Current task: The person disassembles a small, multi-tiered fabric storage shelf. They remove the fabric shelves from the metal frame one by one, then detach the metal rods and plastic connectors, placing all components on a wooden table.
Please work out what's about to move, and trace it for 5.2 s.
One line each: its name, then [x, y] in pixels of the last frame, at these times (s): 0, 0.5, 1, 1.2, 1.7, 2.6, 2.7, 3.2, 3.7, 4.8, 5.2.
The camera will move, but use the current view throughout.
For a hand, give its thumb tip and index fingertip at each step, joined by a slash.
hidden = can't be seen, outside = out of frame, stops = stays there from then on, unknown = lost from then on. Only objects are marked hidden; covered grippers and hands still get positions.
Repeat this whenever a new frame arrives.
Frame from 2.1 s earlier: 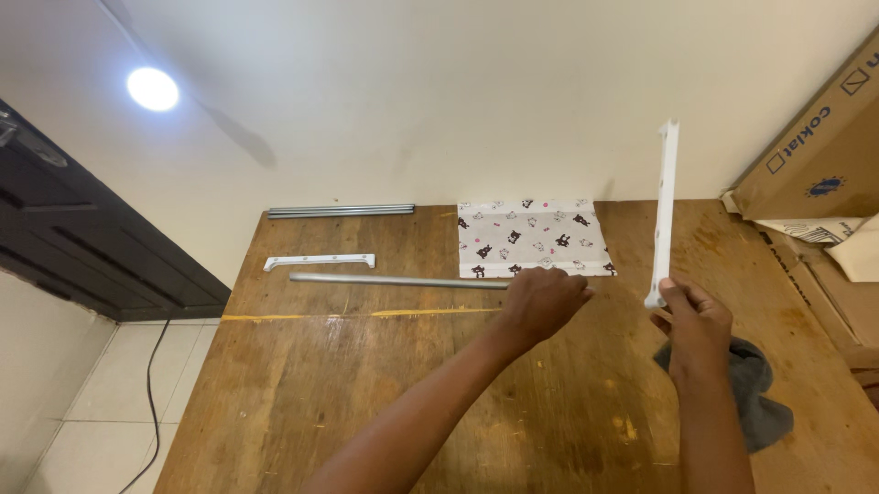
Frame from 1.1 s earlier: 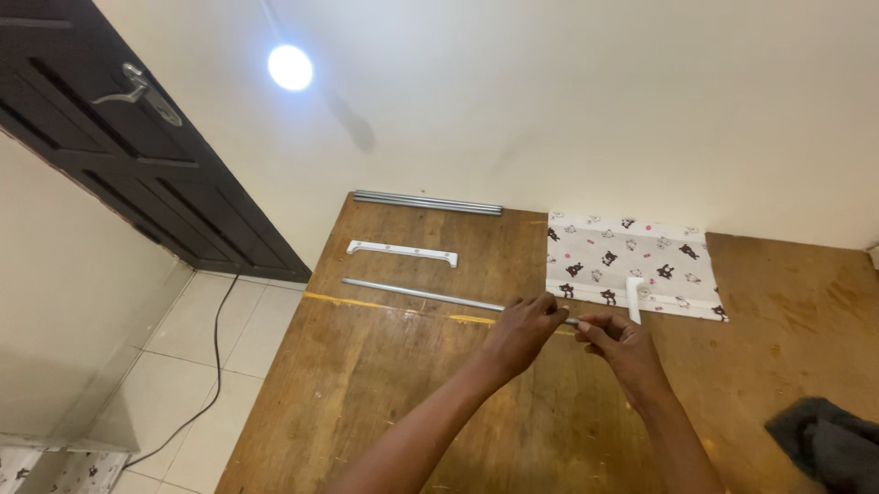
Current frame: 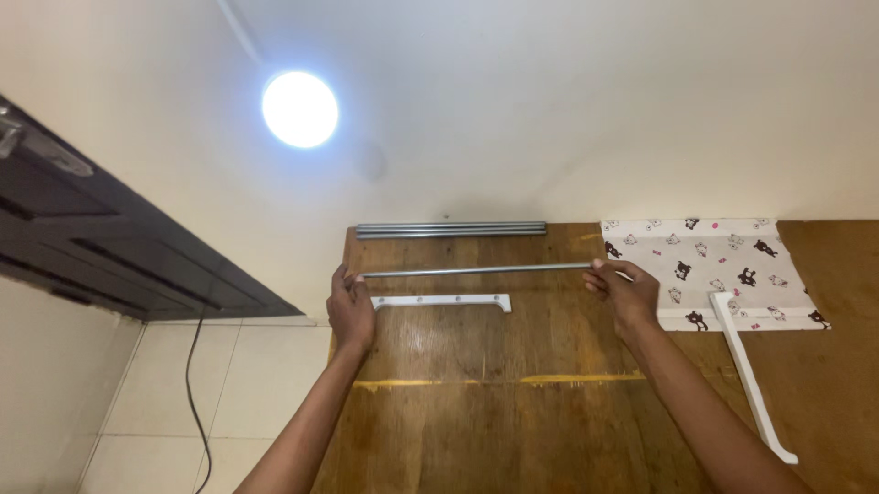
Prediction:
long metal rod: [478, 269] [451, 245] [483, 231] stops
white plastic connector bar: [749, 377] [749, 377] [749, 377] [749, 377] [749, 377] [717, 322] [680, 319] [535, 301] [477, 303] [504, 334] [504, 334]
white plastic connector bar: [439, 299] [439, 299] [442, 321] [448, 308] [442, 287] [483, 269] stops
left hand: [358, 279]/[344, 266] [364, 243]/[351, 236] [364, 307]/[355, 299] [377, 310]/[373, 301] [379, 302]/[371, 289] [614, 327]/[618, 279] [621, 312]/[603, 252] [467, 290]/[463, 294] [402, 306]/[400, 302] outside/[414, 493] outside
right hand: [595, 265]/[596, 263] [546, 252]/[550, 242] [530, 306]/[528, 300] [523, 308]/[518, 302] [515, 298]/[513, 288] [750, 365]/[745, 360] [731, 365]/[715, 356] [626, 318]/[622, 301] [552, 306]/[555, 302] [789, 408]/[739, 336] outside/[661, 430]

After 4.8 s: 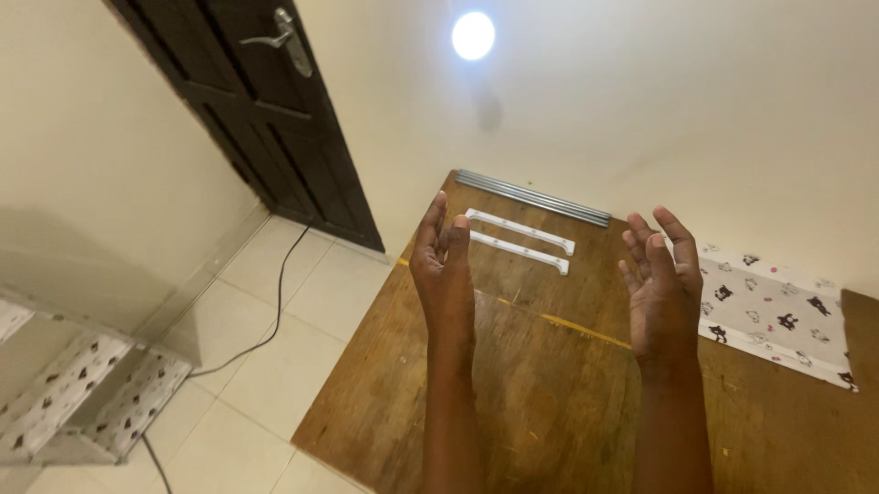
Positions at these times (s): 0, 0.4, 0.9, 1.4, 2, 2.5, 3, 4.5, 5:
left hand: [462, 214]/[442, 191] [414, 288]/[384, 264] [60, 415]/[54, 366] outside outside outside outside outside outside
right hand: [654, 237]/[656, 214] [595, 275]/[584, 249] [275, 323]/[270, 292] outside outside outside outside outside outside

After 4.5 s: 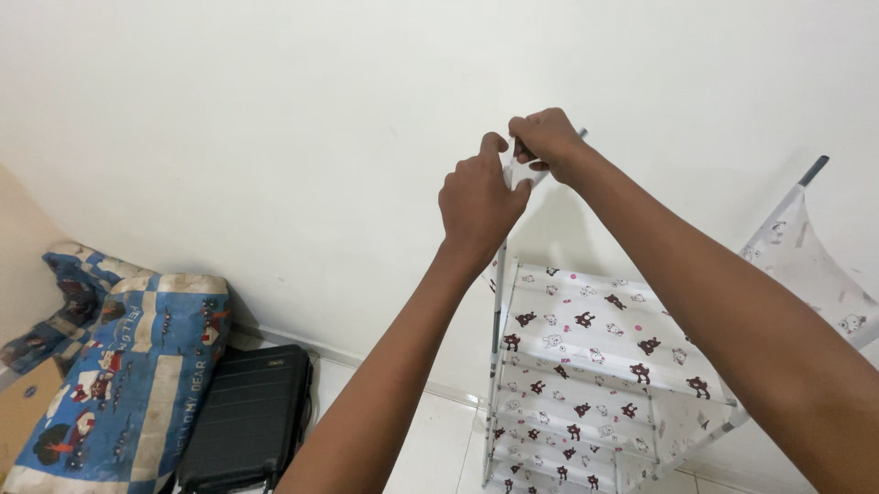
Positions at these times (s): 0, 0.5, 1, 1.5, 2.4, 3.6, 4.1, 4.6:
bear-print fabric panel: [516, 185] [527, 129] [564, 100] [701, 187] [814, 345] hidden hidden hidden
short metal rod: [555, 182] [555, 182] [555, 182] [598, 205] [696, 255] hidden hidden hidden
left hand: [523, 186]/[499, 157] [508, 122]/[499, 127] [538, 100]/[537, 95] [621, 114]/[621, 120] [710, 271]/[711, 268] unknown
right hand: [514, 131]/[518, 143] [529, 39]/[527, 59] [611, 6]/[602, 30] [740, 38]/[720, 58] outside unknown

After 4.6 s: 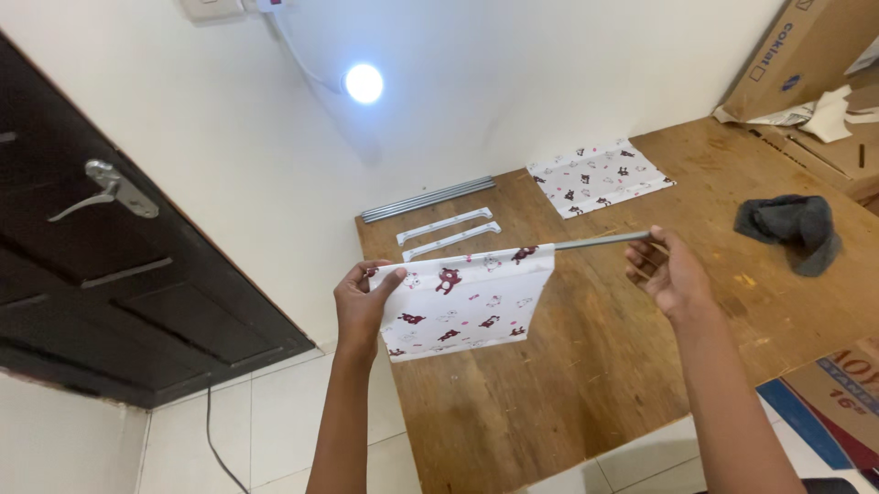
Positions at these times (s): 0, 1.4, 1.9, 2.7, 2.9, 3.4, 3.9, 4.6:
bear-print fabric panel: [461, 305] [524, 156] [497, 159] [594, 201] [634, 214] [642, 198] [624, 203] [715, 176]
short metal rod: [566, 244] [492, 177] [473, 209] stops
left hand: [402, 272]/[392, 267] [496, 133]/[486, 134] [474, 143]/[468, 149] [551, 181]/[539, 182] [583, 214]/[564, 199] [611, 199]/[582, 179] [617, 230]/[601, 208] [619, 111]/[573, 109]
right hand: [658, 230]/[652, 236] [514, 180]/[512, 181] [525, 179]/[523, 179] [642, 178]/[635, 179] [677, 180]/[671, 172] [667, 176]/[664, 164] [659, 177]/[659, 174] [671, 91]/[659, 84]

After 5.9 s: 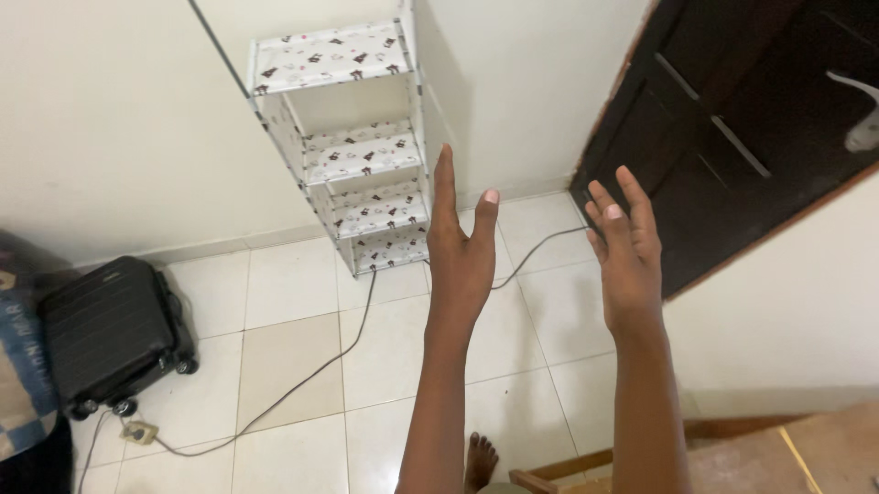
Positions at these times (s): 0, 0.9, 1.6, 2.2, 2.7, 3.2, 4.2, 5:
short metal rod: [213, 38] [213, 38] outside outside outside outside outside [644, 143]
left hand: [492, 192]/[444, 146] [236, 42]/[205, 36] [257, 60]/[253, 57] [254, 62]/[254, 61] [257, 62]/[254, 58] [255, 70]/[250, 60] outside [553, 69]/[561, 69]
right hand: [613, 205]/[620, 176] [325, 21]/[329, 11] outside outside outside outside outside [755, 245]/[760, 248]

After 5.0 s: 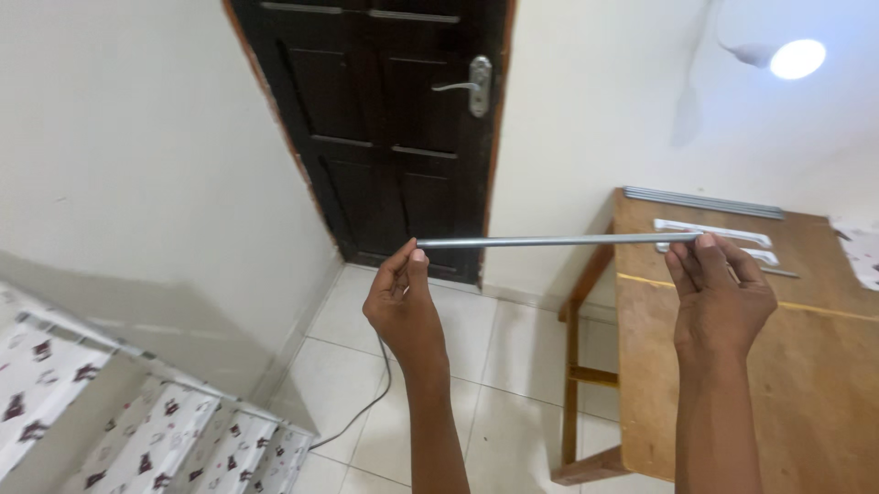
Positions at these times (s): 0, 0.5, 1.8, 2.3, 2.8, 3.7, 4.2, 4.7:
short metal rod: [769, 270] [769, 270] [769, 270] [766, 262] [762, 266] [799, 249] stops
short metal rod: [560, 240] outside [760, 277] [768, 265] [763, 271] [801, 255] stops
left hand: [418, 253]/[417, 243] [725, 266]/[689, 220] [689, 265]/[678, 264] [702, 255]/[691, 247] [697, 258]/[683, 254] [744, 220]/[732, 211] outside/[838, 89] [665, 176]/[587, 133]
right hand: [707, 238]/[704, 235] outside [835, 302]/[830, 296] [835, 291]/[827, 287] [832, 294]/[830, 288] [868, 259]/[866, 256] outside [782, 142]/[699, 128]

